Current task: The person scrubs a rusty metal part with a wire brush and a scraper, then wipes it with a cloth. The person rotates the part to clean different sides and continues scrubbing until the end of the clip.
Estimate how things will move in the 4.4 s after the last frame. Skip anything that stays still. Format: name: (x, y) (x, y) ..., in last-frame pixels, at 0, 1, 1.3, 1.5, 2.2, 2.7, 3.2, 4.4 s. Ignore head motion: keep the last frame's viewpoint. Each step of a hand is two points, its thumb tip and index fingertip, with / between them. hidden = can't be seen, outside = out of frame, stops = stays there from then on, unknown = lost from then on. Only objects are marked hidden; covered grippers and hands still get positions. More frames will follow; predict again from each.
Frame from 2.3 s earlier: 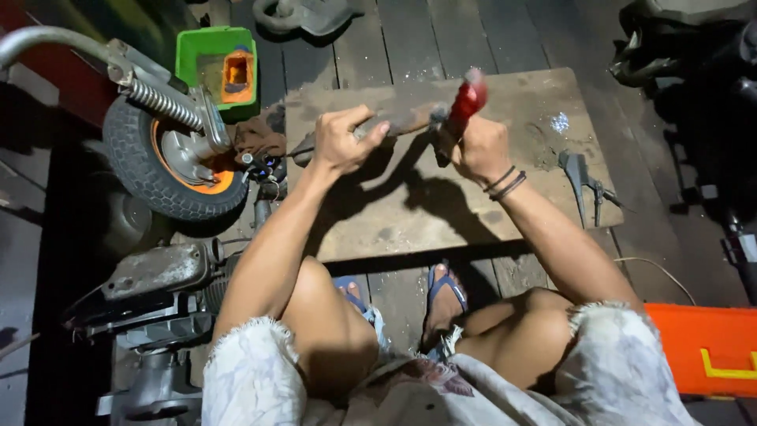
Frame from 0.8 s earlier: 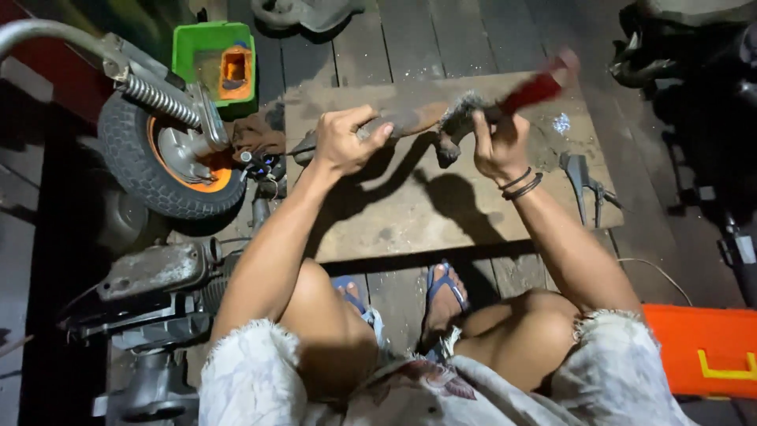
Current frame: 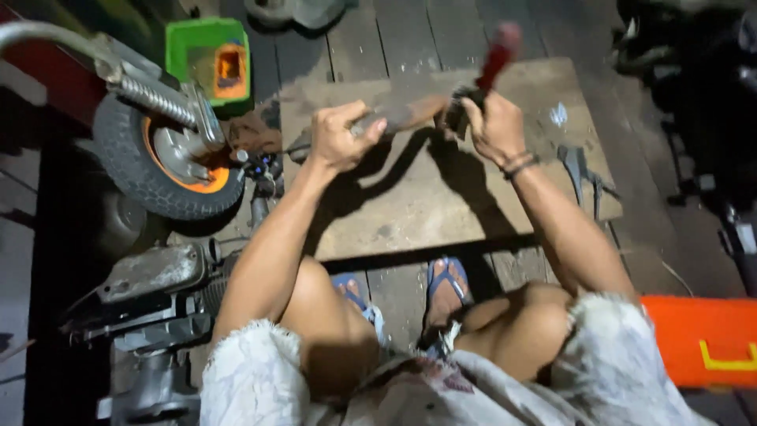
rusty metal muffler with curved pipe: (376, 127) (372, 131) (374, 133) (375, 132) (383, 129) (378, 132) (358, 132) (317, 140)
red-handled wire brush: (483, 83) (487, 93) (521, 90) (520, 104) (512, 113) (508, 140) (517, 117) (500, 133)
left hand: (384, 123)/(366, 124) (380, 124)/(372, 122) (382, 128)/(376, 117) (396, 146)/(374, 111) (414, 139)/(388, 109) (410, 140)/(386, 109) (328, 125)/(339, 106) (277, 84)/(280, 81)
right hand: (466, 101)/(479, 109) (473, 96)/(477, 108) (504, 89)/(511, 104) (522, 125)/(523, 128) (522, 135)/(517, 116) (515, 120)/(516, 132) (520, 130)/(527, 107) (505, 154)/(509, 129)

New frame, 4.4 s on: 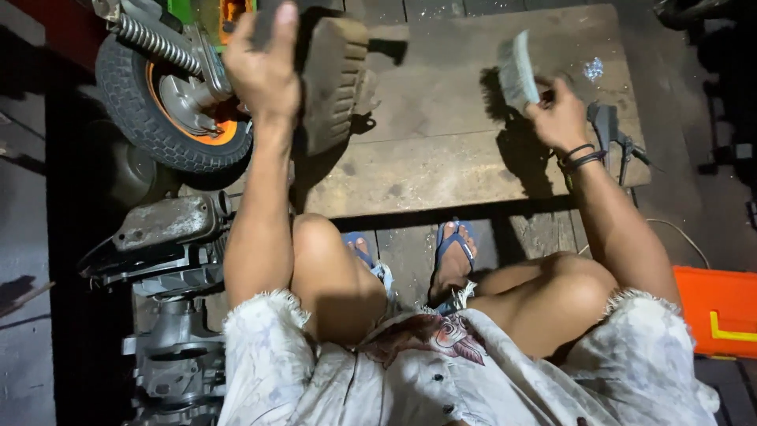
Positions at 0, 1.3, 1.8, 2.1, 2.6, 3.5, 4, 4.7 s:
rusty metal muffler with curved pipe: (329, 80) (375, 78) (305, 92) (313, 99) (316, 102) (273, 53) (285, 115) (267, 105)
red-handled wire brush: (526, 85) (517, 127) (520, 120) (523, 116) (640, 111) (622, 131) stops
dark metal scraper: (604, 128) (619, 100) (614, 134) (614, 134) (553, 126) (433, 111) (376, 150) (373, 150)
left hand: (284, 10)/(288, 10) (259, 57)/(290, 66) (185, 120)/(215, 117) (197, 120)/(226, 120) (210, 121)/(236, 137) (136, 21)/(175, 52) (168, 66)/(165, 54) (165, 71)/(140, 56)
right hand: (530, 108)/(537, 80) (616, 118)/(628, 119) (521, 140)/(546, 123) (530, 136)/(547, 128) (629, 131)/(650, 134) (462, 127)/(462, 112) (403, 171)/(402, 165) (393, 172)/(395, 166)

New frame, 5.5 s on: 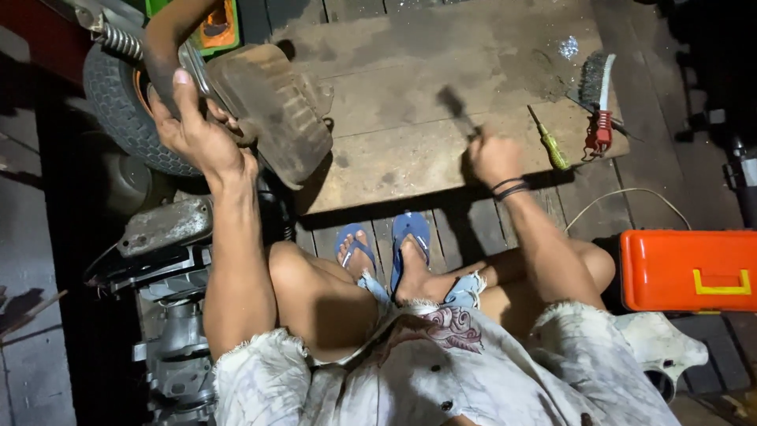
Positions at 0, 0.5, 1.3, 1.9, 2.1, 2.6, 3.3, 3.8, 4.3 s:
rusty metal muffler with curved pipe: (267, 109) (277, 105) (310, 98) (255, 99) (236, 106) (231, 105) (245, 105) (258, 100) (256, 103)
dark metal scraper: (461, 116) (428, 142) (473, 135) (359, 155) (399, 125) (330, 140) (336, 125) (388, 94) (504, 65)
left hand: (178, 77)/(161, 61) (189, 72)/(152, 70) (221, 62)/(213, 41) (154, 83)/(136, 71) (137, 96)/(105, 111) (131, 95)/(103, 112) (150, 89)/(122, 101) (168, 74)/(140, 73) (160, 75)/(144, 77)
right hand: (477, 136)/(480, 139) (455, 163)/(458, 167) (484, 153)/(499, 189) (385, 172)/(386, 167) (422, 153)/(421, 149) (353, 161)/(359, 154) (358, 146)/(364, 140) (408, 122)/(410, 116) (502, 91)/(515, 84)

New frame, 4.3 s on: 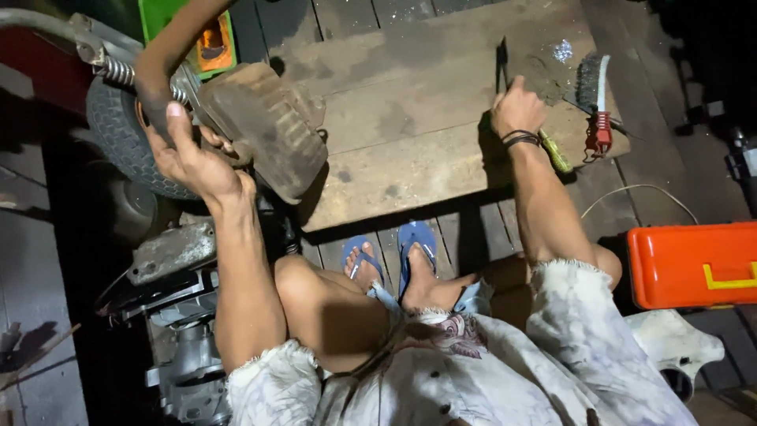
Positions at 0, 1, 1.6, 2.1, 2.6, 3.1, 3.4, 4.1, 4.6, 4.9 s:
rusty metal muffler with curved pipe: (263, 125) (276, 112) (285, 106) (287, 105) (319, 101) (353, 84) (395, 69) (422, 61) (421, 65) (414, 66)
dark metal scraper: (503, 71) (339, 85) (391, 63) (512, 50) (528, 43) (537, 33) (475, 55) (528, 61) (497, 82) (502, 84)
left hand: (170, 106)/(154, 107) (183, 89)/(179, 92) (218, 74)/(190, 69) (211, 63)/(197, 57) (273, 44)/(265, 38) (354, 19)/(337, 32) (412, 38)/(394, 41) (444, 45)/(418, 57) (438, 39)/(413, 54) (429, 29)/(399, 18)
right hand: (502, 96)/(515, 89) (356, 111)/(367, 115) (408, 87)/(411, 83) (516, 74)/(527, 75) (536, 70)/(536, 77) (540, 65)/(543, 74) (484, 82)/(493, 88) (535, 91)/(541, 96) (508, 113)/(514, 118) (523, 113)/(519, 125)

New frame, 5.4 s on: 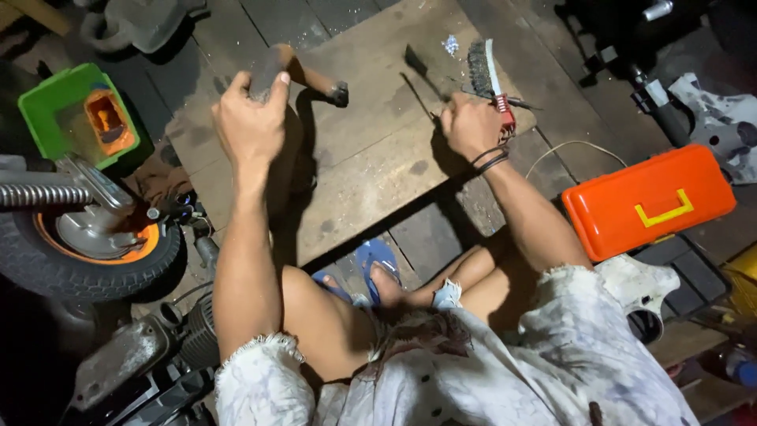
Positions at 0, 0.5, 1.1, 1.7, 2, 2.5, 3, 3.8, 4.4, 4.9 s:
rusty metal muffler with curved pipe: (289, 116) (288, 122) (287, 122) (283, 124) (283, 123) (285, 124) (287, 123) (288, 130) (272, 152) (269, 151)
dark metal scraper: (426, 76) (413, 66) (434, 90) (416, 98) (395, 120) (407, 127) (431, 129) (463, 130) (453, 126) (446, 125)
left hand: (281, 73)/(268, 100) (278, 74)/(256, 72) (277, 70)/(248, 65) (271, 67)/(247, 102) (268, 66)/(244, 102) (270, 66)/(240, 104) (269, 67)/(253, 99) (273, 72)/(239, 107) (267, 140)/(243, 119) (262, 136)/(234, 118)
right hand: (453, 109)/(455, 111) (433, 100)/(439, 91) (460, 111)/(464, 114) (433, 116)/(438, 119) (422, 135)/(416, 132) (437, 142)/(431, 134) (453, 149)/(453, 140) (491, 147)/(483, 137) (481, 143)/(487, 134) (453, 149)/(462, 139)

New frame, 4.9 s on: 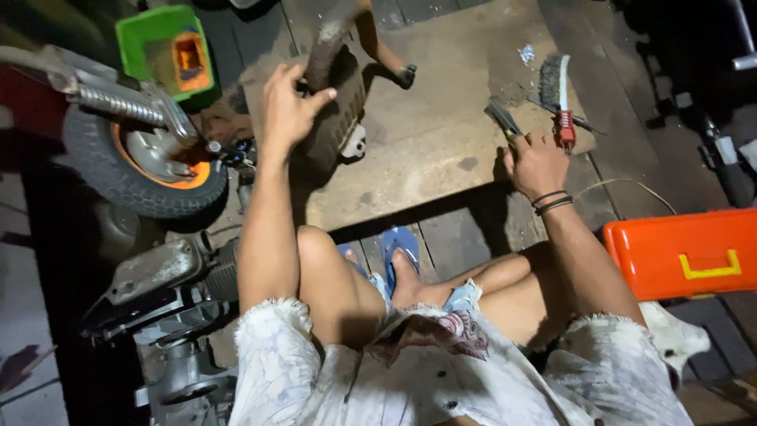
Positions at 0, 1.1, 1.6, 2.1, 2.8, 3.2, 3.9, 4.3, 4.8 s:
rusty metal muffler with curved pipe: (336, 106) (382, 112) (397, 118) (391, 135) (407, 108) (408, 108) (405, 113) (400, 118) (410, 119)
left hand: (334, 90)/(313, 69) (361, 92)/(348, 83) (352, 94)/(337, 92) (353, 96)/(341, 92) (362, 64)/(342, 59) (357, 69)/(335, 55) (349, 76)/(331, 60) (347, 80)/(334, 68) (360, 75)/(343, 57)
right hand: (506, 149)/(517, 142) (381, 56)/(383, 32) (394, 13)/(408, 32) (402, 15)/(400, 39) (446, 101)/(455, 85) (452, 114)/(466, 88) (430, 128)/(448, 93) (428, 111)/(443, 73) (422, 154)/(433, 116)

